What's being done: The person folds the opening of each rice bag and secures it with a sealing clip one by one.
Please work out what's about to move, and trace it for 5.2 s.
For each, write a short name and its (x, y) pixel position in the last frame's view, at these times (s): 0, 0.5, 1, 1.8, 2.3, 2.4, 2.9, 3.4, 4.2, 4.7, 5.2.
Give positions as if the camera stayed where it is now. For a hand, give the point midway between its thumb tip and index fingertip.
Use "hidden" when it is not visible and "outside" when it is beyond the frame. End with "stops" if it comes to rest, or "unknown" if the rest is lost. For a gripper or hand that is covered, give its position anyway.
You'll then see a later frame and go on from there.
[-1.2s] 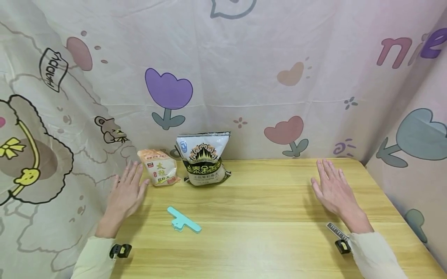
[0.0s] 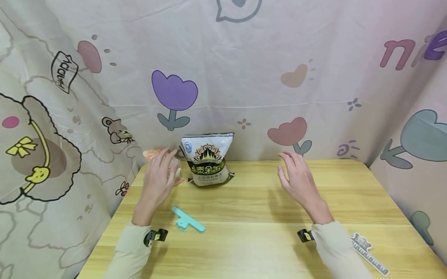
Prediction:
white and black rice bag: (208, 160) (208, 160) (210, 161) (210, 162) (211, 162) (211, 163) (211, 164) (215, 166) (230, 171) (246, 175) (253, 180)
left hand: (170, 158) (181, 145) (189, 137) (200, 135) (200, 136) (200, 136) (200, 140) (205, 144) (225, 150) (241, 157) (248, 162)
right hand: (276, 161) (250, 150) (227, 140) (212, 135) (211, 136) (211, 137) (211, 140) (215, 145) (236, 150) (253, 157) (260, 163)

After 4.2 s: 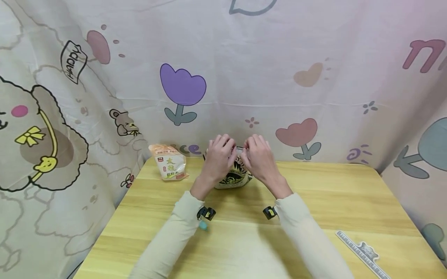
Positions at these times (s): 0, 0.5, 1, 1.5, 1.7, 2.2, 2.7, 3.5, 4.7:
white and black rice bag: (235, 170) (252, 175) (260, 181) (266, 189) (268, 192) (267, 191) (266, 190) (259, 187) (249, 191)
left hand: (231, 148) (247, 157) (254, 163) (260, 172) (262, 173) (262, 172) (260, 172) (238, 170) (231, 174)
right hand: (242, 149) (260, 158) (267, 164) (275, 173) (276, 175) (276, 175) (275, 175) (275, 170) (238, 168)

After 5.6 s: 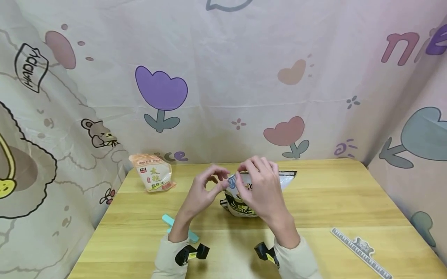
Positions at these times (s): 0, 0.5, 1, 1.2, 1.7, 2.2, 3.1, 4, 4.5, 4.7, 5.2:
left hand: (223, 179) (229, 179) (230, 178) (231, 178) (228, 180) (223, 184) (220, 186) (230, 179) (221, 183) (219, 185) (216, 186)

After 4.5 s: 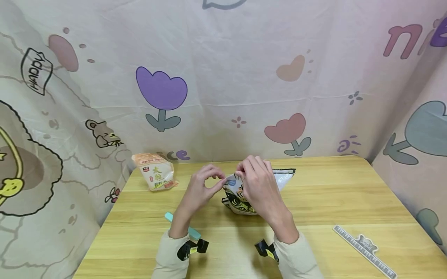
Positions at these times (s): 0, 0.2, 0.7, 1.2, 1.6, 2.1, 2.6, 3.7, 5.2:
teal sealing clip: (191, 231) (191, 231) (191, 231) (191, 231) (191, 231) (187, 227) (188, 227) (187, 214) (184, 212)
left hand: (221, 181) (219, 184) (217, 184) (213, 185) (201, 202) (183, 226) (181, 231) (183, 210) (174, 205)

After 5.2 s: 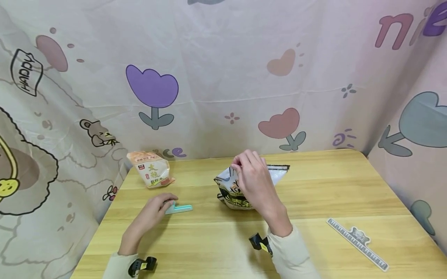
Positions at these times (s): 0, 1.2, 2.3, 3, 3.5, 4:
teal sealing clip: (177, 208) (172, 207) (172, 200) (183, 187) (186, 181) (186, 181)
left hand: (169, 202) (165, 203) (163, 200) (173, 186) (179, 180) (180, 179)

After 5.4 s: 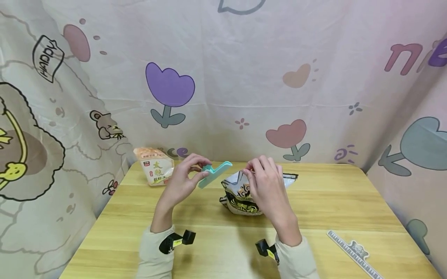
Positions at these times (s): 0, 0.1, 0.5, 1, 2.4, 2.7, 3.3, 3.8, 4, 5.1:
white and black rice bag: (246, 195) (246, 194) (247, 193) (246, 194) (249, 193) (249, 192) (249, 193) (253, 193) (255, 193) (257, 186)
teal sealing clip: (214, 173) (217, 173) (223, 174) (228, 173) (236, 174) (236, 174) (237, 174) (237, 172) (238, 172) hidden
left hand: (205, 170) (207, 170) (214, 169) (217, 170) (227, 172) (227, 172) (228, 172) (233, 172) (241, 171) unknown
right hand: (241, 172) (241, 172) (243, 171) (243, 172) (256, 173) (257, 173) (257, 173) (263, 172) (268, 173) (269, 161)

